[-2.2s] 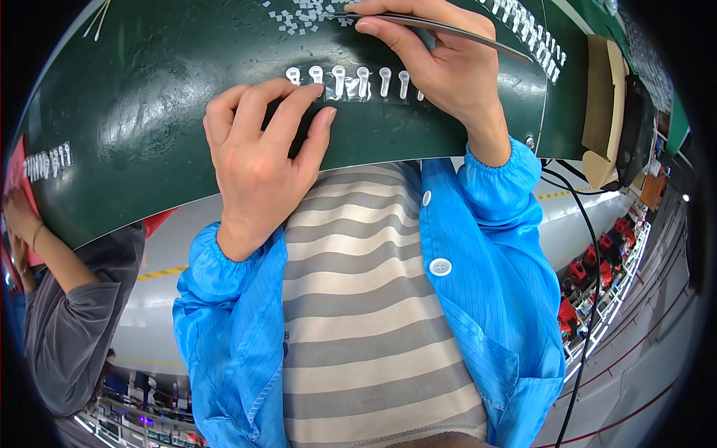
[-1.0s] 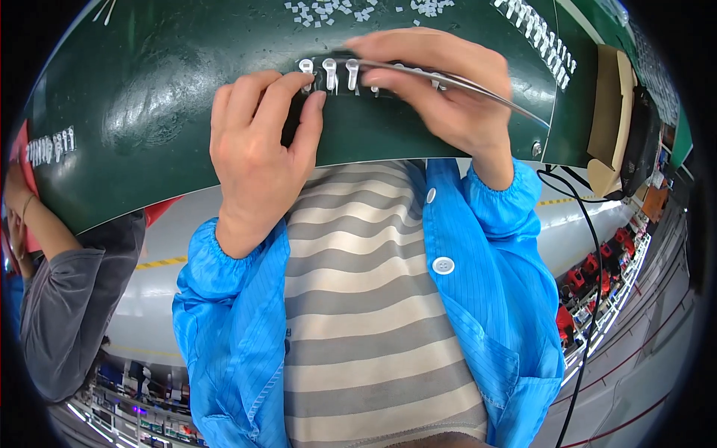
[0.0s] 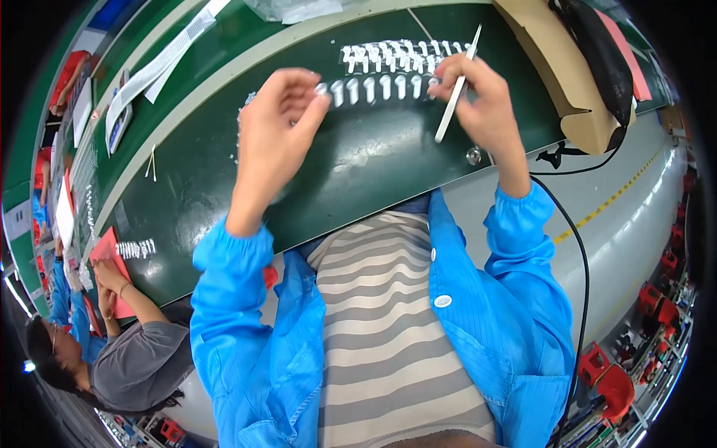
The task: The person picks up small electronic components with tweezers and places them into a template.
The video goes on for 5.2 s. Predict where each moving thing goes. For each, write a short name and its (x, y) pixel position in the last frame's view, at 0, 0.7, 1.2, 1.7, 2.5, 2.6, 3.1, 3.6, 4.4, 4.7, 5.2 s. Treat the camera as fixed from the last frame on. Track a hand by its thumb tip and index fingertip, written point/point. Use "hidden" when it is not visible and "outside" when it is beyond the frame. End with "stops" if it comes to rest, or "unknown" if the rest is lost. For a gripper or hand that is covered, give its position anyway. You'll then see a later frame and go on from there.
metal tweezers: (458, 84) (472, 114) (429, 143) (361, 177) (360, 170) (377, 164) (413, 162) (370, 170) (364, 116) (392, 136) (373, 126)
strip of white plastic parts: (375, 88) (359, 77) stops
strip of white plastic parts: (134, 250) (133, 255) (162, 242) (161, 243) (278, 190) (294, 182) (300, 190) (267, 188) stops
left hand: (323, 96)/(314, 83) (174, 237)/(159, 240) (181, 238)/(169, 226) (188, 240)/(181, 238) (310, 190)/(304, 172) (326, 186)/(319, 169) (288, 215)/(288, 206) (237, 208)/(219, 208) (315, 284)/(297, 282) (356, 311)/(342, 312) (298, 178)/(292, 160)
right hand: (435, 91)/(446, 85) (451, 86)/(438, 66) (394, 117)/(382, 102) (331, 156)/(318, 151) (307, 176)/(311, 143) (323, 168)/(331, 137) (365, 151)/(368, 138) (338, 153)/(337, 142) (355, 122)/(341, 103) (360, 130)/(347, 112) (337, 135)/(324, 123)

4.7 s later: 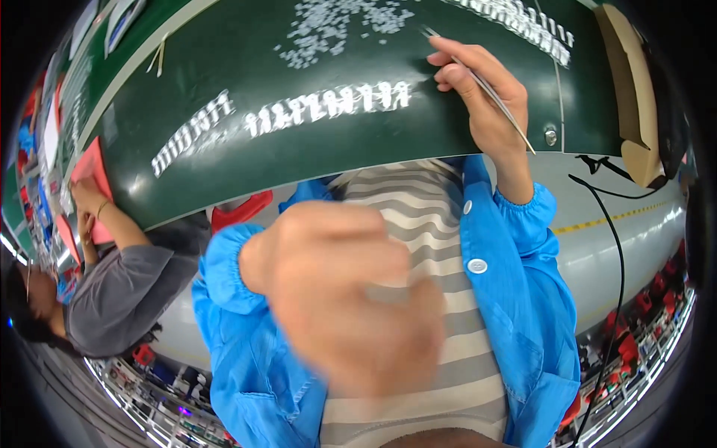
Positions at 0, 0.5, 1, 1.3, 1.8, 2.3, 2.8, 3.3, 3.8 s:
metal tweezers: (484, 86) (468, 68) (475, 82) (471, 92) (470, 89) (473, 96) (478, 85) (482, 98) (483, 84)
left hand: (416, 276)/(412, 278) (355, 97)/(356, 74) (372, 91)/(377, 63) (375, 121)/(376, 93) (385, 114)/(385, 83) (376, 121)/(374, 93) (391, 142)/(395, 118) (391, 143)/(396, 116) (396, 136)/(396, 107)
right hand: (451, 66)/(437, 41) (419, 62)/(407, 43) (425, 68)/(422, 49) (418, 76)/(416, 60) (416, 78)/(413, 63) (417, 84)/(415, 68) (428, 83)/(423, 70) (440, 101)/(429, 97) (438, 90)/(430, 80)

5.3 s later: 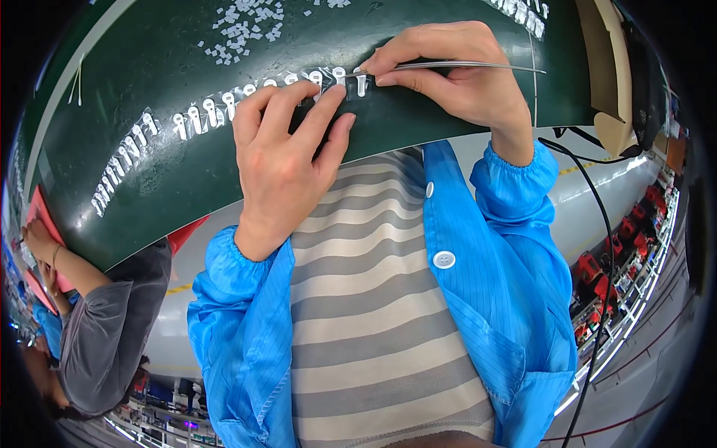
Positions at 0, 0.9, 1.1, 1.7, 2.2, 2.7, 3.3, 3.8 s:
metal tweezers: (450, 64) outside (426, 2) (417, 4) (437, 53) (435, 81) (391, 6) hidden
left hand: (337, 119)/(340, 94) (317, 123)/(317, 91) (306, 121)/(304, 93) (302, 120)/(299, 95) (318, 127)/(322, 104) (325, 127)/(327, 103) (327, 124)/(329, 97) (322, 124)/(322, 97)
right hand: (390, 74)/(381, 67) outside (354, 4)/outside (350, 15)/(351, 1) (374, 68)/(364, 61) (375, 90)/(366, 77) (327, 25)/(324, 11) unknown

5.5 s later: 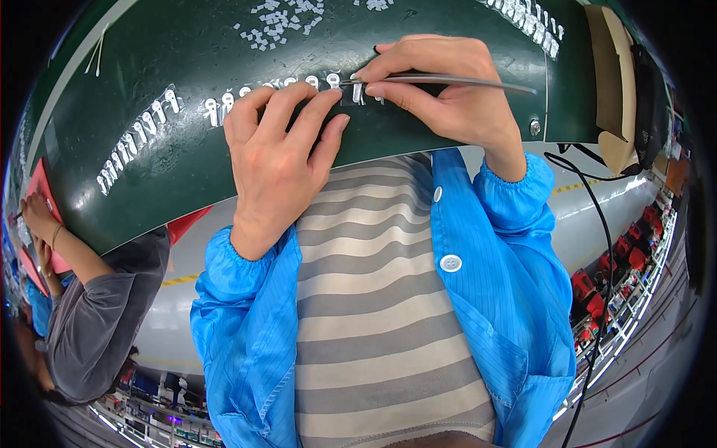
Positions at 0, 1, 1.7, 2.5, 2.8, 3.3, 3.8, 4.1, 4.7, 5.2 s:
metal tweezers: (439, 78) (419, 10) (418, 150) (398, 155) (448, 36) (433, 23) (430, 21) (431, 26) (427, 23) (410, 62)
left hand: (335, 121)/(337, 95) (340, 126)/(339, 98) (323, 117)/(325, 99) (325, 118)/(327, 94) (327, 118)/(327, 95) (330, 119)/(333, 92) (330, 120)/(332, 95) (329, 120)/(330, 96) (316, 118)/(315, 104) (310, 113)/(311, 102)
right hand: (379, 79)/(370, 72) (350, 22)/(352, 10) (358, 105)/(361, 100) (345, 103)/(346, 99) (377, 35)/(381, 24) (360, 27)/(362, 13) (356, 30)/(356, 15) (363, 29)/(364, 14) (366, 31)/(366, 21) (346, 79)/(337, 72)

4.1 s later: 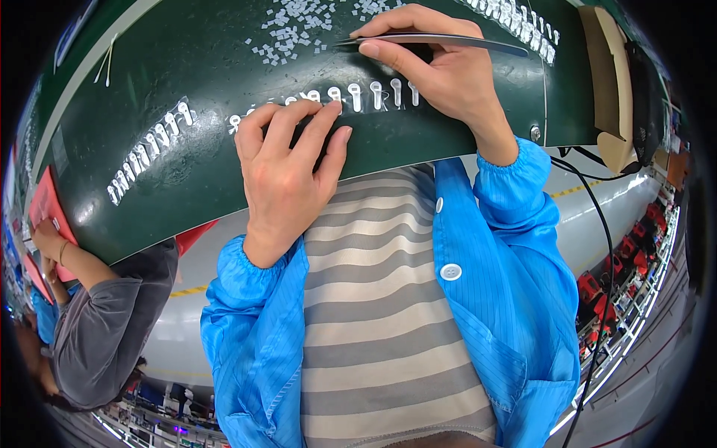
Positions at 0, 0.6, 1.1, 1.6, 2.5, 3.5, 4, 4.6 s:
metal tweezers: (432, 39) (428, 37) (413, 76) (407, 87) (434, 44) (421, 55) (389, 71) (389, 85)
left hand: (337, 133)/(337, 109) (324, 130)/(324, 117) (319, 126)/(319, 115) (319, 124)/(317, 114) (325, 125)/(320, 106) (304, 131)/(300, 114) stops
right hand: (368, 44)/(368, 29) (371, 46)/(371, 36) (353, 93)/(344, 86) (346, 100)/(335, 90) (370, 50)/(369, 36) (353, 73)/(348, 59) (331, 92)/(322, 81) (333, 91)/(321, 84)

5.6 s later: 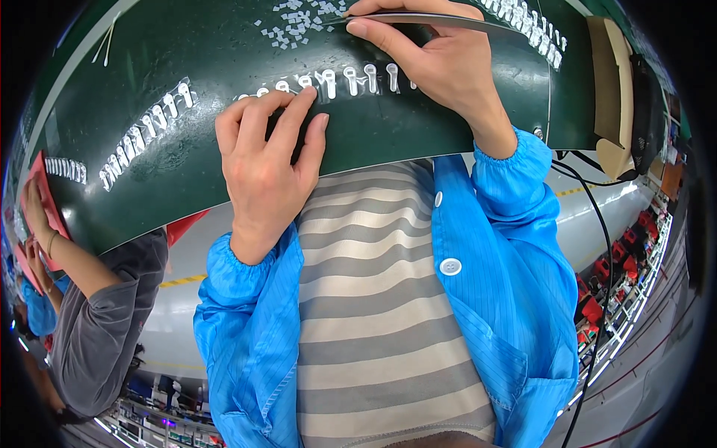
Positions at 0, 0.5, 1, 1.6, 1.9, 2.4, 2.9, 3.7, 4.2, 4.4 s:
metal tweezers: (428, 18) (429, 28) (427, 18) (436, 66) (398, 118) (382, 118) (422, 67) (439, 45) (444, 48) (438, 47)
right hand: (360, 27)/(361, 16) (362, 37)/(364, 24) (356, 23)/(358, 10) (345, 69)/(343, 57) (325, 100)/(323, 94) (312, 103)/(309, 97) (332, 75)/(332, 60) (369, 38)/(372, 29) (373, 40)/(377, 31) (366, 42)/(370, 33)

